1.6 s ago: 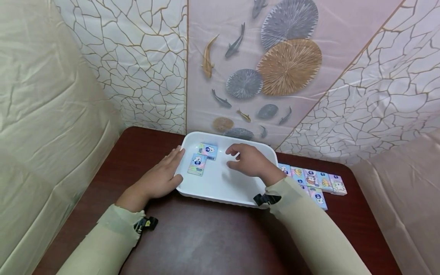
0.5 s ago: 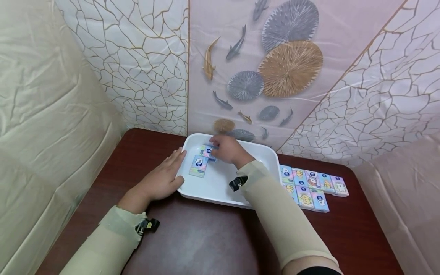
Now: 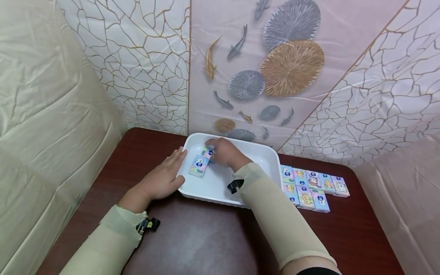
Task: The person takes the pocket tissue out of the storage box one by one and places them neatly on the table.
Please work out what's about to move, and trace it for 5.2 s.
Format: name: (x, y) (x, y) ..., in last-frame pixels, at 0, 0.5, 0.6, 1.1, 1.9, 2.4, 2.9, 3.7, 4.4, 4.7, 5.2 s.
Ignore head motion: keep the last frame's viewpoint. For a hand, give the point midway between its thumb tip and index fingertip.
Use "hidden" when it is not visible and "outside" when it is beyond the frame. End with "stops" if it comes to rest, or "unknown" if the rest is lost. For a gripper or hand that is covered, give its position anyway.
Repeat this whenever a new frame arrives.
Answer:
pastel blue pocket tissue pack: (210, 153) (217, 159) (219, 162) (230, 170) (259, 170) (275, 176) (294, 183) (323, 199) (338, 202) stops
right hand: (213, 151) (219, 157) (221, 159) (231, 166) (262, 166) (279, 171) (296, 179) (327, 193) (342, 196) (338, 197) (337, 195)

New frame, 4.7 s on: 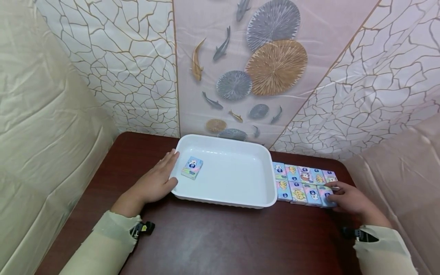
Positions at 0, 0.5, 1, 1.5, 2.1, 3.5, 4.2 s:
right hand: (330, 191) (328, 189) (329, 186) (314, 174) (273, 172) (221, 167) (204, 166)

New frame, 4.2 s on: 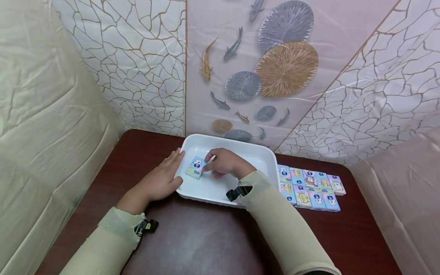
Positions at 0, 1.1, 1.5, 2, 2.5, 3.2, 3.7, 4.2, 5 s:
pastel blue pocket tissue pack: (197, 167) (196, 168) (196, 169) (198, 161) (212, 155) (246, 169) (271, 180) (298, 188) (344, 197)
right hand: (209, 166) (202, 167) (202, 167) (204, 157) (218, 150) (253, 161) (280, 172) (308, 180) (352, 188)

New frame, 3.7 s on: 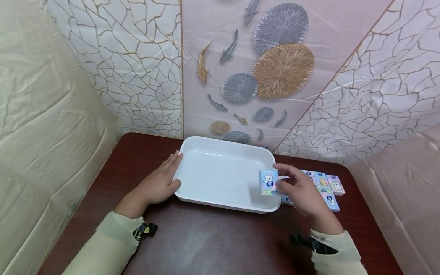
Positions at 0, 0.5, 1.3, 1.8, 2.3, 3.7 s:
pastel blue pocket tissue pack: (269, 182) (297, 189) (343, 197) (347, 200) (346, 204) (343, 202)
right hand: (278, 173) (306, 181) (351, 188) (356, 193) stops

